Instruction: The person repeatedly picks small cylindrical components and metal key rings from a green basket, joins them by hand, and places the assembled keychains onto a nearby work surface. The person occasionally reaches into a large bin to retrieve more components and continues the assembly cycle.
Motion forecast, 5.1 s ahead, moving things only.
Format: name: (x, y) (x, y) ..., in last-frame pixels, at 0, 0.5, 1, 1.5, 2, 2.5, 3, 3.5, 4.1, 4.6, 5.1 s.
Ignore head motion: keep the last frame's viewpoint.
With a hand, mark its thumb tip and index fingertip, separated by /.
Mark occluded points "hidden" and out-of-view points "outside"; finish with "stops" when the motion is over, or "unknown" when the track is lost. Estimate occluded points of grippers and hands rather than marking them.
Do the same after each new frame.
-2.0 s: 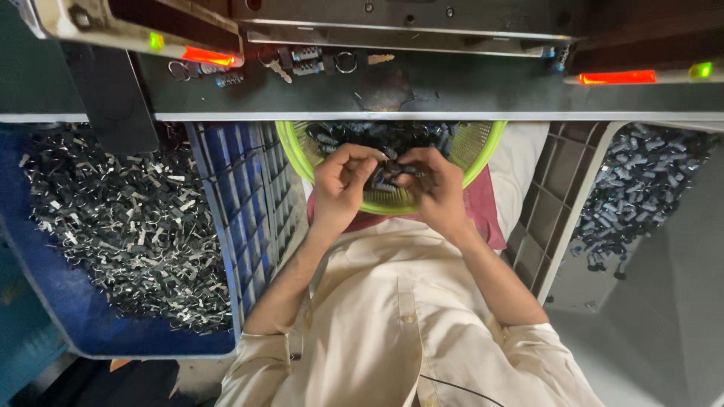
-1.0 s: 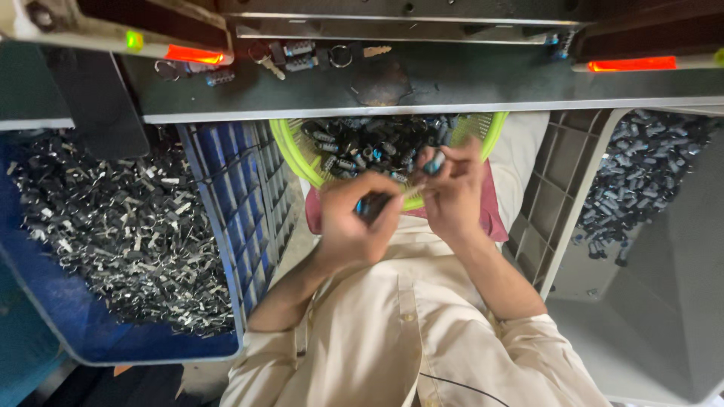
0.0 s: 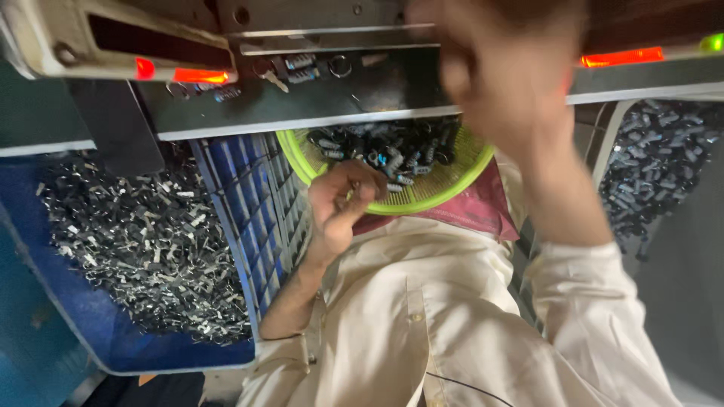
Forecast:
blue-capped lock cylinder: hidden (406, 178) (404, 184) (424, 163) (425, 187) (483, 171) outside hidden hidden hidden hidden
black-headed keys on ring: (348, 194) (375, 180) (360, 209) hidden hidden hidden hidden hidden hidden hidden hidden
bunch of black-headed keys with rings: hidden hidden hidden hidden hidden hidden (384, 175) (417, 177) (395, 189) (363, 190) hidden
left hand: (367, 189)/(372, 191) (396, 188)/(386, 175) (386, 214)/(385, 208) (91, 301)/(81, 297) (396, 211)/(405, 184) (394, 137)/(391, 131) (399, 179)/(402, 166) (399, 194)/(400, 174) (428, 185)/(417, 178) (360, 182)/(375, 179) (355, 180)/(367, 184)
right hand: (465, 71)/(439, 48) (420, 180)/(429, 175) (406, 180)/(418, 173) (423, 171)/(434, 153) (429, 194)/(441, 181) (486, 181)/(487, 163) outside (458, 169)/(461, 148) (438, 166)/(468, 157) outside outside

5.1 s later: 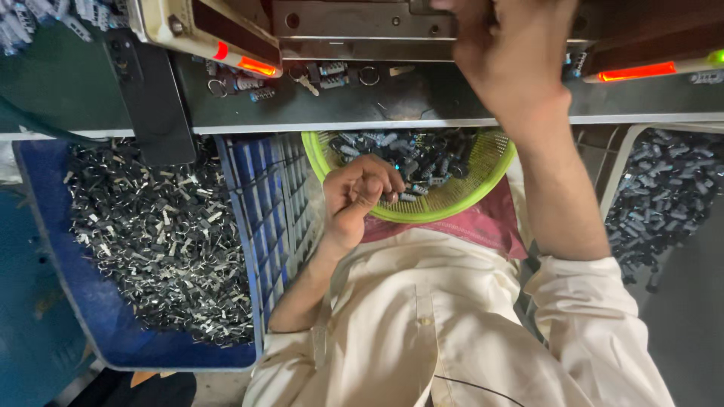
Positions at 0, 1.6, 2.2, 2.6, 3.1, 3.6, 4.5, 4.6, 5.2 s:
blue-capped lock cylinder: hidden hidden hidden (456, 171) (466, 69) hidden hidden hidden hidden
bunch of black-headed keys with rings: hidden hidden (401, 191) (420, 184) (389, 184) (357, 202) hidden hidden hidden
left hand: (376, 185)/(387, 191) (412, 186)/(412, 176) (411, 194)/(412, 185) (444, 186)/(436, 182) (383, 181)/(391, 182) (370, 196)/(378, 202) (390, 192)/(397, 181) (384, 209)/(391, 195) (389, 166)/(385, 163)

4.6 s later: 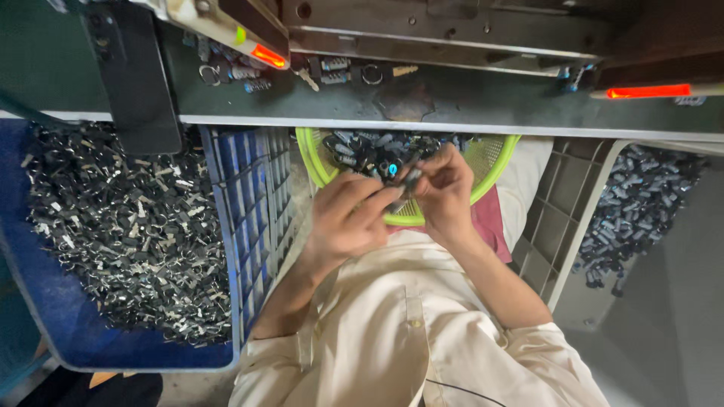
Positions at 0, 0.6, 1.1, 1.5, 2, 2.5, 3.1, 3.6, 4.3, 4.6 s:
blue-capped lock cylinder: hidden hidden hidden hidden (415, 171) (433, 184) (476, 169) hidden hidden hidden
blue-capped lock cylinder: hidden hidden hidden hidden hidden hidden hidden hidden (402, 174) (428, 180)
bunch of black-headed keys with rings: hidden hidden hidden (379, 169) (387, 176) (401, 191) (384, 174) (373, 179) (377, 177) (392, 184)
left hand: (381, 211)/(390, 198) (381, 167)/(378, 163) (390, 167)/(393, 154) (390, 167)/(395, 155) (396, 177)/(395, 163) (425, 190)/(418, 181) (372, 171)/(376, 165) (351, 184)/(352, 174) (393, 182)/(392, 165) (414, 186)/(413, 176)
right hand: (416, 176)/(428, 165) (481, 9)/(486, 21) (466, 142)/(454, 143) (412, 180)/(402, 166) (419, 180)/(419, 165) (439, 180)/(454, 174) (475, 164)/(498, 157) (500, 33)/(501, 24) (427, 185)/(416, 178) (439, 181)/(443, 170)

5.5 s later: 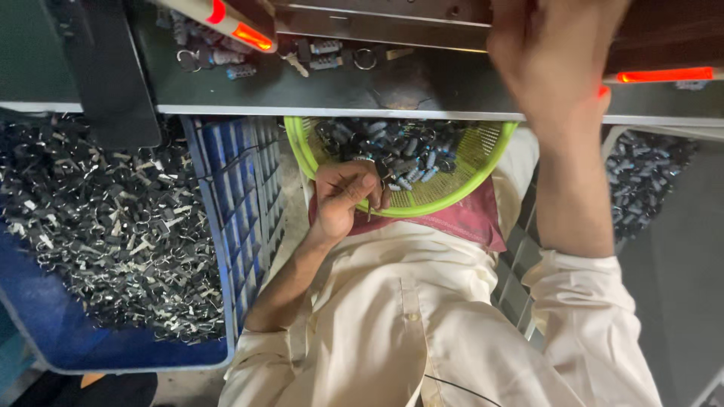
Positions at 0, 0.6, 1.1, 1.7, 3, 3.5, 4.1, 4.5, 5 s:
blue-capped lock cylinder: hidden (404, 174) (440, 156) hidden hidden hidden hidden hidden hidden
blue-capped lock cylinder: hidden hidden hidden hidden hidden hidden (401, 166) (429, 154) (524, 111)
bunch of black-headed keys with rings: (360, 187) (380, 173) (371, 175) (351, 190) (365, 173) (351, 178) (366, 179) (371, 179) (358, 185)
left hand: (367, 179)/(376, 202) (397, 184)/(392, 158) (388, 177)/(382, 165) (389, 194)/(361, 192) (391, 176)/(380, 162) (371, 182)/(364, 167) (389, 193)/(377, 164) (391, 177)/(388, 161) (374, 205)/(362, 172)
right hand: (499, 7)/(509, 9) (423, 176)/(417, 168) (455, 141)/(470, 144) unknown

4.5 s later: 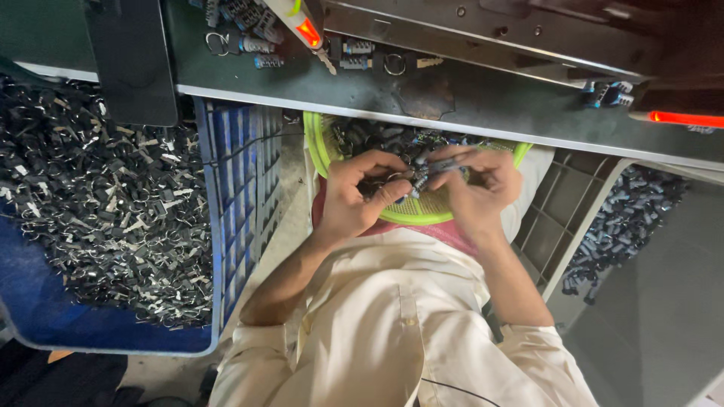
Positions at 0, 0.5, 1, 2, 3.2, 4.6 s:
blue-capped lock cylinder: (442, 166) (543, 136) hidden hidden hidden hidden
blue-capped lock cylinder: hidden hidden hidden (430, 200) (533, 142) hidden
bunch of black-headed keys with rings: (382, 184) (370, 190) (366, 193) (395, 206) (368, 180) (392, 189)
left hand: (403, 185)/(400, 168) (383, 211)/(375, 177) (391, 203)/(376, 196) (416, 214)/(414, 201) (396, 194)/(384, 167) (421, 205)/(407, 164)
right hand: (449, 161)/(468, 156) (535, 143)/(551, 126) (511, 181)/(527, 192) (421, 202)/(435, 185) (536, 146)/(540, 129) (439, 195)/(452, 189)

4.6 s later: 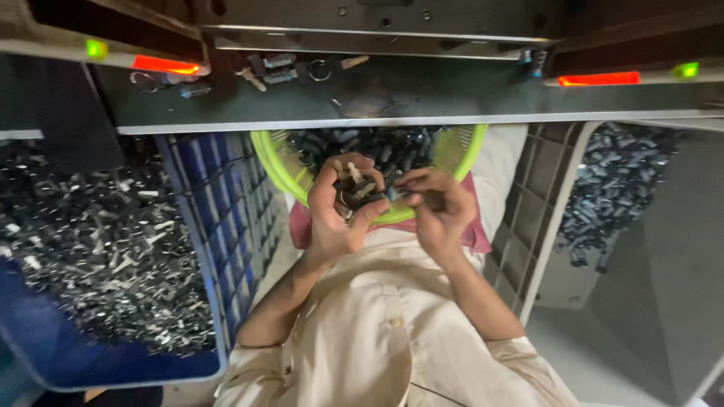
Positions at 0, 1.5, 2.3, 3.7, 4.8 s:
bunch of black-headed keys with rings: (355, 191) (315, 195) (325, 182) hidden hidden
left hand: (388, 203)/(366, 163) (343, 216)/(302, 171) (352, 196)/(320, 159) (341, 192)/(342, 179) (359, 202)/(359, 200)
right hand: (408, 189)/(420, 181) (485, 18)/(485, 17) (385, 185)/(397, 177) unknown

